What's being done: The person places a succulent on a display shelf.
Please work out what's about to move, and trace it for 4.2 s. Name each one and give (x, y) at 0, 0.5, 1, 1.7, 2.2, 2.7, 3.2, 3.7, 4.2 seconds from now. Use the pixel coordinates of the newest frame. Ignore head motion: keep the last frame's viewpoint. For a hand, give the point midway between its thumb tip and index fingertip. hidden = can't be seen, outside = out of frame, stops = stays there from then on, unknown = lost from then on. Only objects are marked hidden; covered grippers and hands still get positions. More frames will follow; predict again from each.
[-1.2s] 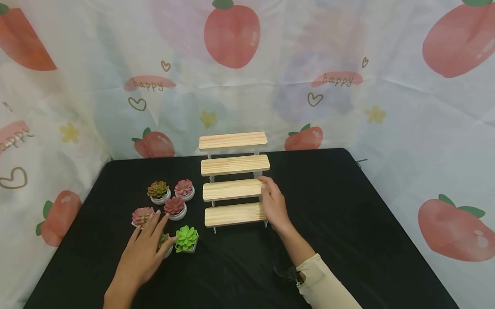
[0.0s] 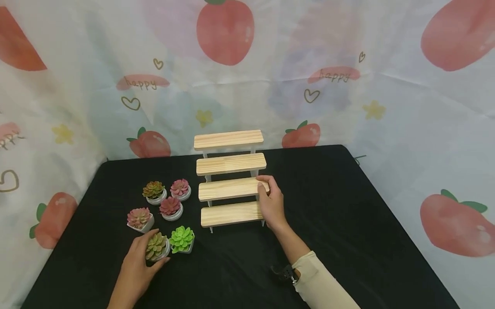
pale green succulent in round white pot: (158, 247) (145, 226) (160, 195) (184, 162) (193, 147) (201, 136) (206, 132) (209, 132) (211, 132)
left hand: (174, 243) (160, 220) (174, 192) (196, 161) (204, 146) (212, 134) (217, 131) (221, 131) (223, 130)

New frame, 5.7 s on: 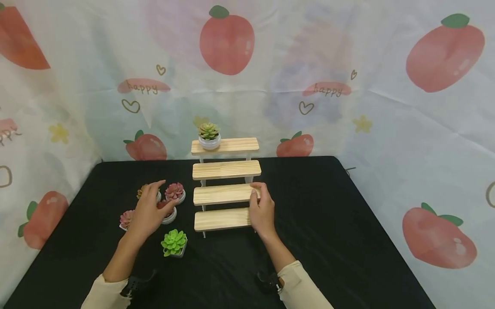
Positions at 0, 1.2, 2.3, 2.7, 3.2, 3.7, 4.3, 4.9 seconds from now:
pink succulent in square white pot: (128, 221) (136, 221) (133, 222) (135, 221) (145, 208) (176, 190) (212, 172) (235, 154)
left hand: (180, 190) (152, 213) (142, 222) (144, 219) (155, 207) (186, 189) (222, 168) (245, 152)

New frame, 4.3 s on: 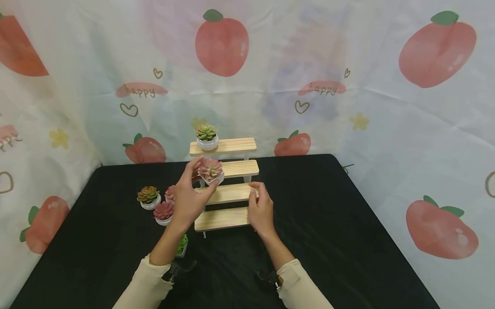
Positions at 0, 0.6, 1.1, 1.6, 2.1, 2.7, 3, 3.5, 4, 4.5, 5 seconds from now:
pink succulent in square white pot: (210, 172) (232, 154) (238, 143) (239, 136) stops
left hand: (220, 168) (242, 152) (248, 140) (249, 133) (250, 132) (250, 132) (250, 133) (247, 135) (246, 140) (246, 150) (241, 165)

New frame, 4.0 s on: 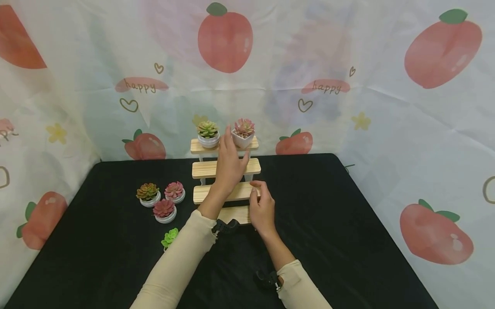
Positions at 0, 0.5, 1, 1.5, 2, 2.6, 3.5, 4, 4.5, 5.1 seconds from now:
left hand: (248, 139) (248, 149) (243, 164) (226, 172) (212, 182) (182, 190) (168, 194) (157, 192) stops

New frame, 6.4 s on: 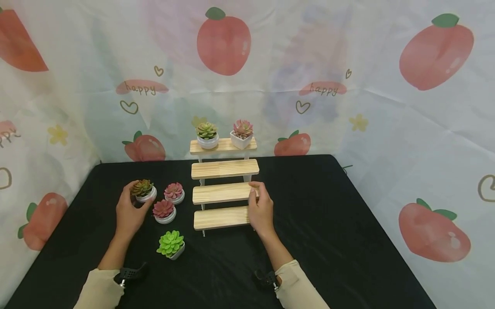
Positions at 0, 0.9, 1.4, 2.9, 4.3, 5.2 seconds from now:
brown-green succulent in round white pot: (144, 191) (147, 179) (159, 177) (189, 164) (209, 161) (208, 161)
left hand: (155, 190) (159, 177) (170, 175) (200, 162) (221, 159) (221, 159)

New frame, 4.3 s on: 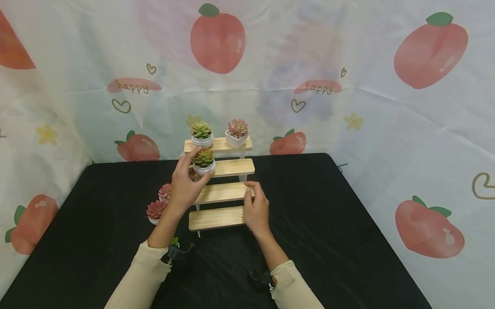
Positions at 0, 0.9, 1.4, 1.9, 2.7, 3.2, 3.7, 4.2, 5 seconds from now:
bright green succulent in square pot: (175, 242) (175, 242) (175, 242) (175, 242) (175, 242) (175, 242) (175, 242) (175, 242) (162, 249)
left hand: (216, 159) (216, 159) (215, 159) (214, 159) (206, 176) (203, 201) (188, 223) (190, 235) (182, 244)

